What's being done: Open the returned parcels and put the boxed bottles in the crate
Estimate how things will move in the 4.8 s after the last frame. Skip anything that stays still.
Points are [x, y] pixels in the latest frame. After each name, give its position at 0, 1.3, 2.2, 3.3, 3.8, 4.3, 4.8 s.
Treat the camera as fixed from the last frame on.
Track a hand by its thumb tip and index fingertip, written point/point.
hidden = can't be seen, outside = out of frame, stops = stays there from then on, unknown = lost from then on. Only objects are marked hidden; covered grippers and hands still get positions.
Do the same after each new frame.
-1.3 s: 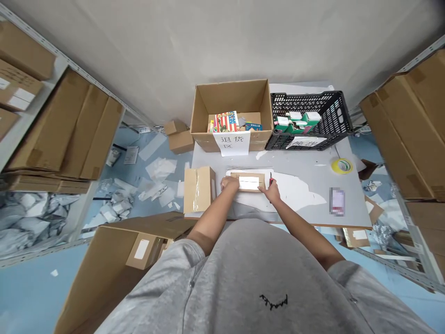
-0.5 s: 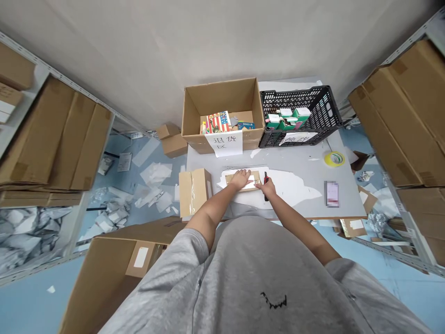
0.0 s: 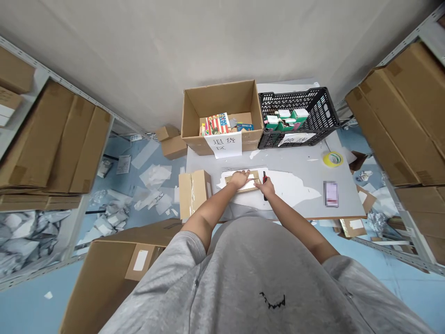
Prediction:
left hand: [250, 180]/[249, 171] [257, 180]/[255, 172] [260, 191]/[255, 181] [259, 194]/[255, 185] [260, 188]/[257, 186] stops
right hand: [255, 184]/[263, 180] [263, 176]/[263, 181] [256, 178]/[262, 178] [265, 186]/[263, 182] stops

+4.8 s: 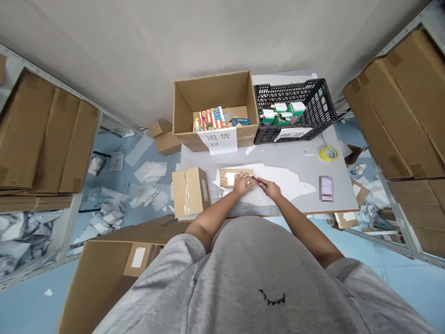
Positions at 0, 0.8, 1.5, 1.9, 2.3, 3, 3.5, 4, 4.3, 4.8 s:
red and black utility knife: [261, 183] [261, 182] [261, 182] [261, 185] [262, 186] [260, 189] [259, 189] [261, 181] [254, 175] [253, 168]
left hand: [255, 184]/[251, 184] [255, 185]/[251, 185] [255, 186]/[252, 185] [250, 190]/[249, 183] [250, 191]/[248, 182] [248, 192]/[249, 170] [249, 191]/[248, 170] [246, 189]/[243, 174] [241, 187]/[237, 179] [239, 187]/[235, 181]
right hand: [259, 182]/[257, 180] [259, 183]/[258, 180] [259, 183]/[258, 180] [259, 185]/[257, 182] [259, 187]/[257, 183] [258, 188]/[256, 185] [257, 188]/[255, 185] [255, 179]/[260, 175] [245, 177]/[252, 172] [244, 175]/[250, 170]

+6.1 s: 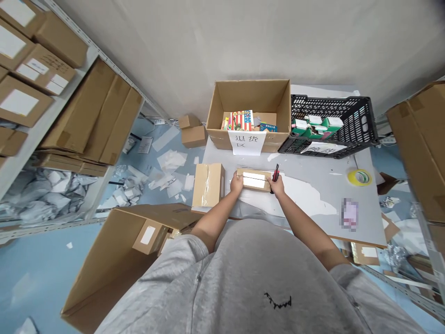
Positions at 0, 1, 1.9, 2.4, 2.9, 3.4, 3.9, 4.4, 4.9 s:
small narrow cardboard parcel: [254, 180] [260, 171] [260, 180] [260, 181] [260, 181] [260, 179] [262, 176] [262, 180] [265, 186]
red and black utility knife: [275, 177] [283, 175] [279, 190] [279, 190] [281, 192] [279, 190] [281, 190] [284, 183] [285, 191]
left hand: [241, 175]/[238, 171] [248, 170]/[243, 164] [245, 179]/[245, 179] [257, 186]/[250, 182] [255, 181]/[249, 186] [256, 187]/[250, 184] [253, 188]/[246, 180] [253, 192]/[246, 184] [256, 186]/[248, 175]
right hand: [267, 177]/[272, 178] [275, 173]/[280, 172] [271, 184]/[275, 187] [271, 185]/[275, 189] [270, 186]/[277, 190] [269, 184]/[278, 187] [274, 187]/[280, 187] [277, 177]/[283, 181] [276, 188]/[284, 190]

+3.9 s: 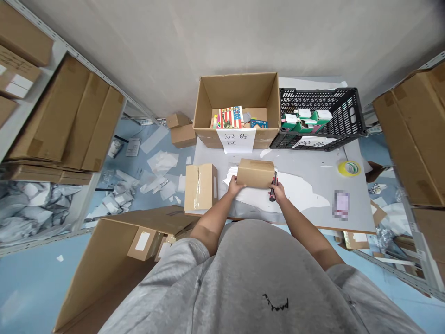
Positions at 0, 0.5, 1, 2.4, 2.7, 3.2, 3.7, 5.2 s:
small narrow cardboard parcel: [255, 173] [255, 177] [258, 183] hidden [257, 182] stops
red and black utility knife: [274, 186] [277, 180] [278, 188] [253, 184] [252, 183] [253, 183] [279, 186] [279, 190]
right hand: [268, 184]/[273, 184] [269, 174]/[276, 178] [269, 185]/[277, 187] [249, 185]/[248, 183] [250, 185]/[248, 183] [253, 184]/[252, 184] [280, 188]/[276, 187] [268, 188]/[276, 188]

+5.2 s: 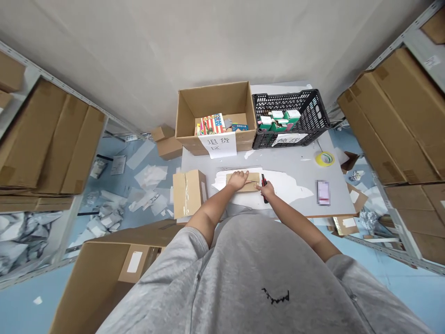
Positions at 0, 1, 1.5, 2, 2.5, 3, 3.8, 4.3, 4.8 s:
red and black utility knife: [264, 186] [257, 192] [257, 190] [257, 191] [257, 190] [260, 192] [263, 182] [263, 180] [262, 176]
left hand: [251, 181]/[248, 172] [257, 182]/[255, 173] [257, 181]/[254, 172] [257, 181]/[254, 172] [255, 180]/[253, 173] [256, 181]/[252, 173] [249, 197]/[252, 178] [248, 194]/[252, 177] [252, 192]/[252, 178]

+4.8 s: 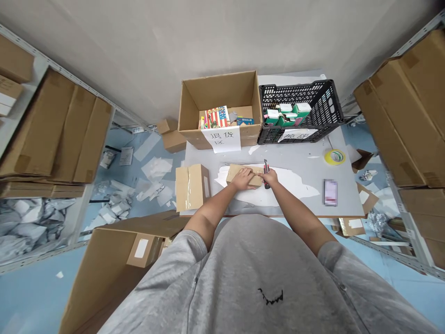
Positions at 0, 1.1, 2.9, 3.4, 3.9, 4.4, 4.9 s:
red and black utility knife: [266, 173] [266, 190] [265, 176] [264, 179] [266, 173] [264, 176] [255, 182]
left hand: [255, 189]/[255, 175] [260, 188]/[258, 180] [237, 174]/[231, 172] [250, 180]/[248, 172] [248, 178]/[244, 168] [254, 174]/[253, 164] [253, 172]/[252, 162]
right hand: [255, 174]/[263, 173] [264, 188]/[265, 181] [257, 178]/[264, 174] [255, 185]/[262, 179] [255, 178]/[262, 175] [259, 173]/[261, 175] [256, 176]/[253, 179]

